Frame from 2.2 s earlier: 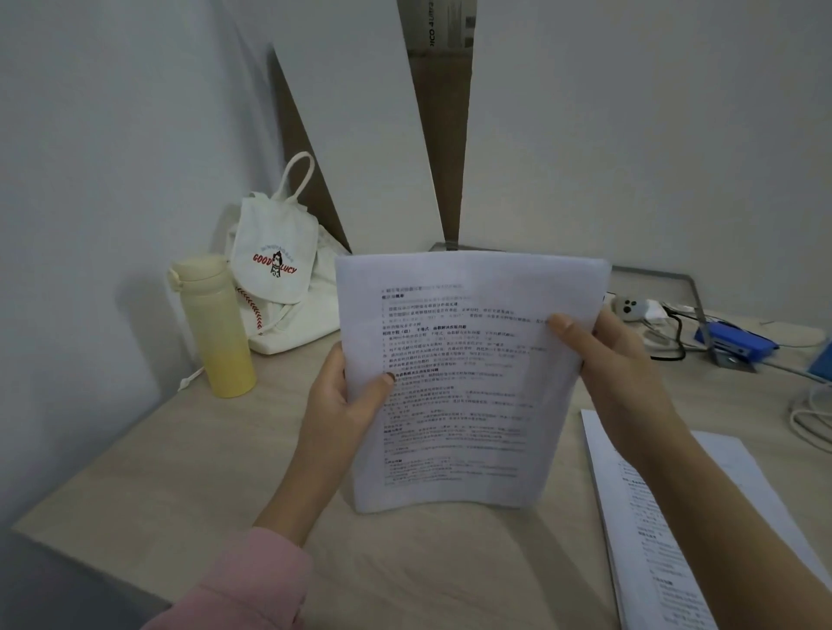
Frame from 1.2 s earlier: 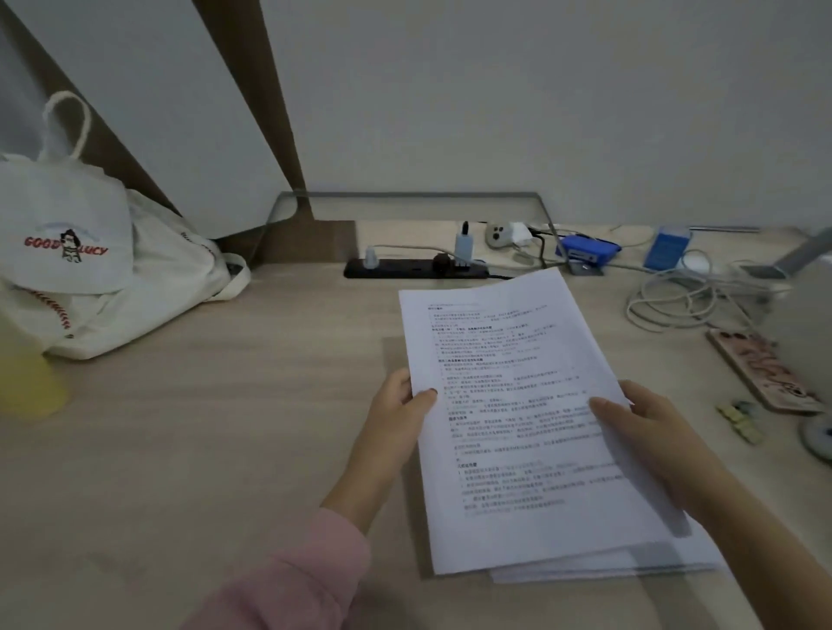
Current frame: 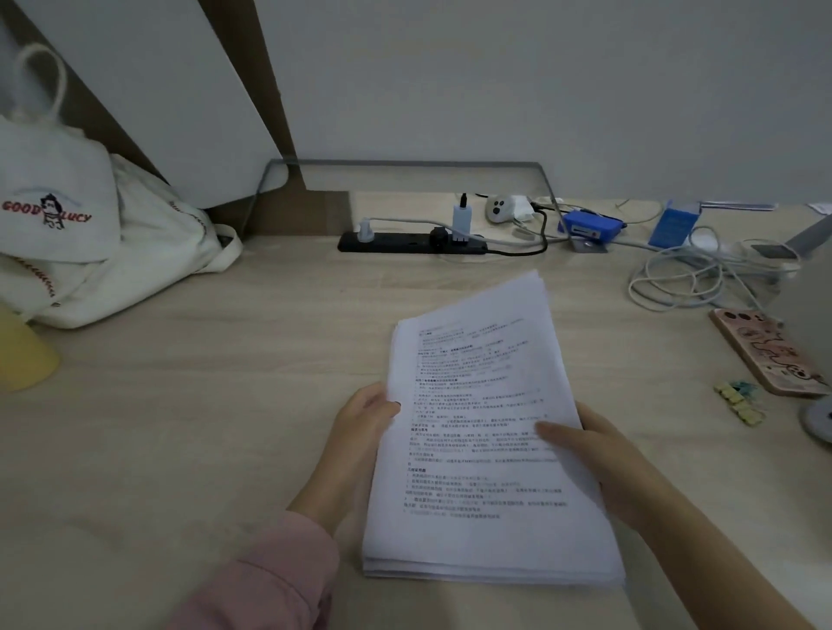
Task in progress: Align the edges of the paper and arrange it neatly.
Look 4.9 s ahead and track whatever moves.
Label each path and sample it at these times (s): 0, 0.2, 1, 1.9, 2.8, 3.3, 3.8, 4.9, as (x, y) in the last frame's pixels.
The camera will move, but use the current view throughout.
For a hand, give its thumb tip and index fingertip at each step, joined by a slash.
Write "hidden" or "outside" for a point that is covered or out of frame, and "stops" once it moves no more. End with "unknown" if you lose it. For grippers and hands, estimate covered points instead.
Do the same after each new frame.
stack of printed paper: (481, 435) (455, 362) (439, 288) (449, 310) (431, 286) (435, 366) (430, 384) (420, 319)
left hand: (400, 404)/(407, 396) (385, 353)/(390, 342) (338, 334)/(339, 299) (421, 91)/(390, 81) (272, 228)/(280, 211) (295, 379)/(300, 356) (293, 399)/(314, 401) (303, 331)/(305, 299)
right hand: (532, 424)/(518, 403) (518, 371)/(502, 345) (521, 330)/(508, 304) (510, 357)/(494, 337) (560, 325)/(540, 302) (545, 395)/(521, 364) (527, 396)/(515, 374) (516, 336)/(500, 316)

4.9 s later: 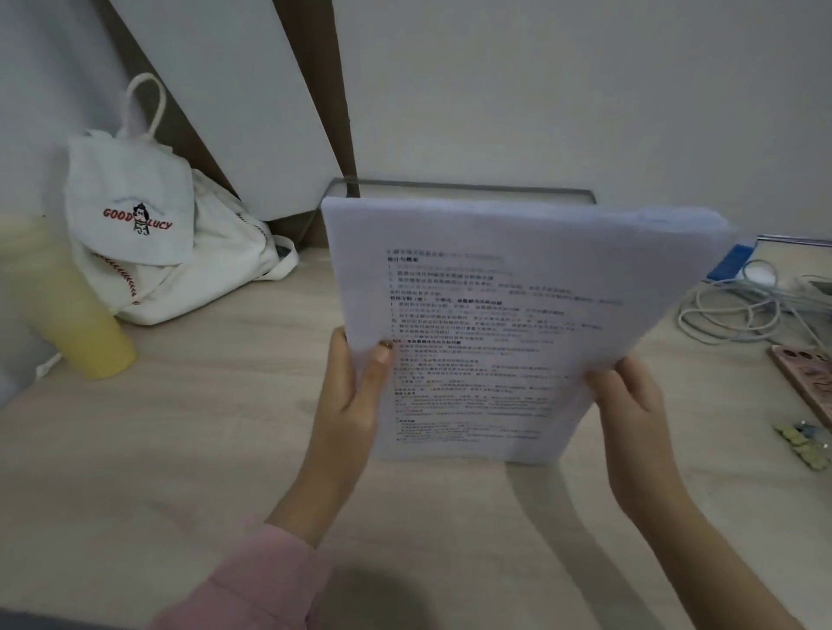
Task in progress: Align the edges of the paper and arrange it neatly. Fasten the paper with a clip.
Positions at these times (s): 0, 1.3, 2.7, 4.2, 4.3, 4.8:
stack of printed paper: (494, 338) (562, 474) (471, 470) (482, 470) stops
teal binder clip: (806, 429) (806, 429) (582, 405) (439, 339) (437, 335) (445, 363)
left hand: (389, 341)/(393, 313) (512, 405)/(516, 404) (399, 410)/(394, 422) (438, 348)/(445, 350) (439, 344)/(443, 347) (416, 365)/(414, 342)
right hand: (583, 360)/(570, 339) (677, 445)/(669, 419) (595, 404)/(583, 389) (443, 338)/(436, 342) (443, 331)/(436, 340) (448, 353)/(443, 369)

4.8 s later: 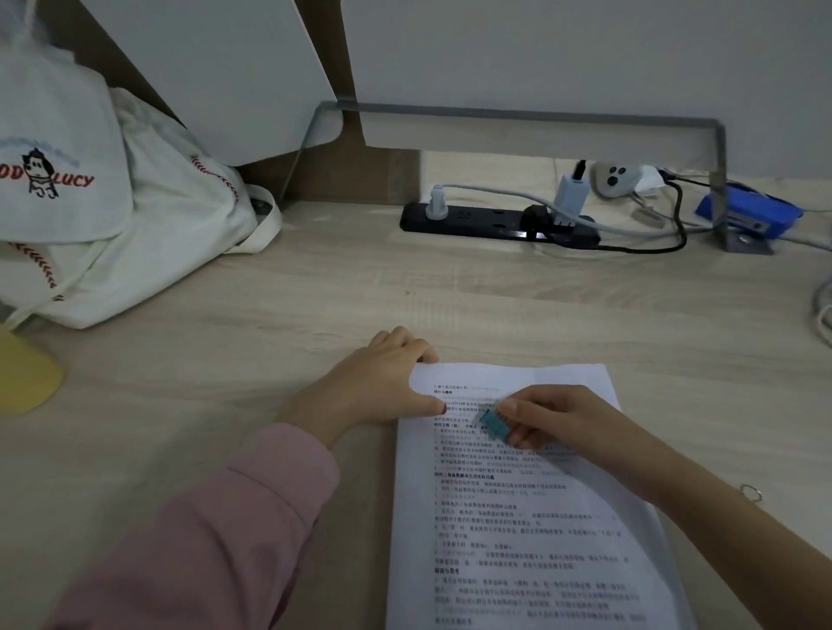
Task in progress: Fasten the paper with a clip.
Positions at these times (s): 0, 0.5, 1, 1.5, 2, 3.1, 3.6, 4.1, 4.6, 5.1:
teal binder clip: (495, 423) (493, 423) (491, 420) (426, 351) (419, 359) (416, 367) (416, 367) (416, 367) hidden hidden
yellow binder clip: hidden hidden hidden hidden hidden hidden (733, 463) (538, 460) (507, 359) (479, 352)
left hand: (446, 402)/(443, 359) (445, 393)/(441, 358) (406, 367)/(409, 360) (404, 367)/(405, 368) (405, 367)/(405, 368) (461, 441)/(433, 380) (459, 457)/(436, 395) (522, 446)/(530, 450) (465, 371)/(456, 346) (471, 369)/(470, 369)
right hand: (498, 400)/(488, 417) (494, 399)/(485, 414) (499, 401)/(484, 412) (425, 332)/(417, 334) (410, 341)/(402, 345) (720, 433)/(723, 446) (753, 442)/(753, 469) (520, 423)/(520, 424) (500, 336)/(500, 354) (470, 329)/(476, 340)

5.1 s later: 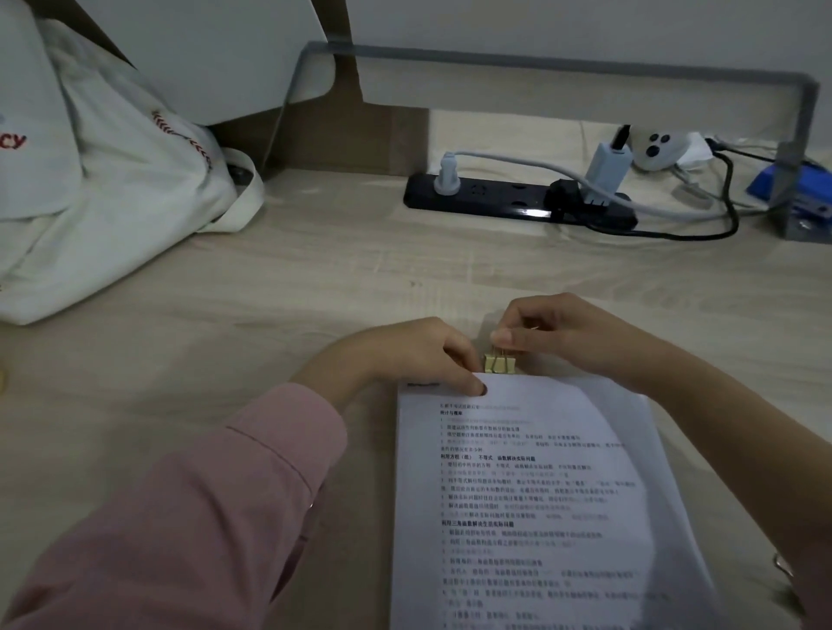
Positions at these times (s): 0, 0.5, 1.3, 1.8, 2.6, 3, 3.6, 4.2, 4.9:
stack of printed paper: (539, 517) (539, 520) (536, 515) (524, 523) (510, 535) stops
yellow binder clip: (793, 595) (793, 595) (793, 595) (793, 595) (761, 510) (655, 408) (609, 395) (608, 398) (596, 381)
left hand: (489, 383)/(488, 383) (482, 387)/(483, 383) (472, 379)/(474, 376) (537, 383)/(528, 341) (599, 393)/(600, 397) (598, 394)/(608, 395) (598, 394)/(594, 395) (616, 395)/(617, 401) (591, 407)/(587, 400)
right hand: (489, 336)/(496, 350) (478, 340)/(496, 355) (487, 345)/(500, 367) (715, 404)/(699, 416) (784, 494)/(788, 521) (670, 398)/(653, 383) (614, 384)/(605, 381) (602, 371)/(587, 392) (603, 354)/(592, 371)

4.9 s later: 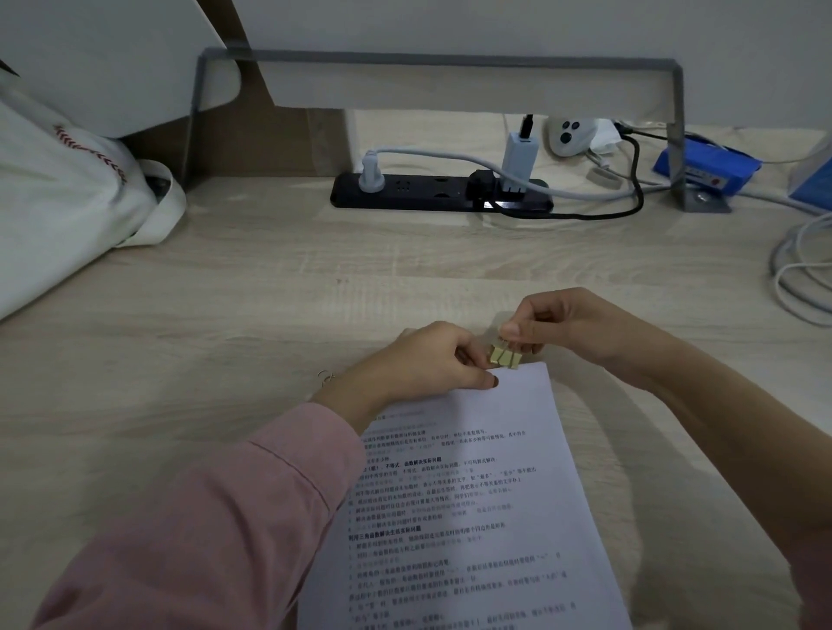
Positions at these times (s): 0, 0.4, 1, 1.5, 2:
yellow binder clip: (506, 356) (511, 365) (516, 377) (520, 375) (475, 306)
left hand: (504, 381)/(498, 375) (506, 382)/(497, 373) (501, 379)/(497, 373) (496, 377)/(496, 373) (415, 316)/(429, 288)
right hand: (501, 330)/(501, 347) (491, 339)/(512, 351) (495, 352)/(515, 367) (506, 351)/(502, 366) (541, 468)/(514, 451)

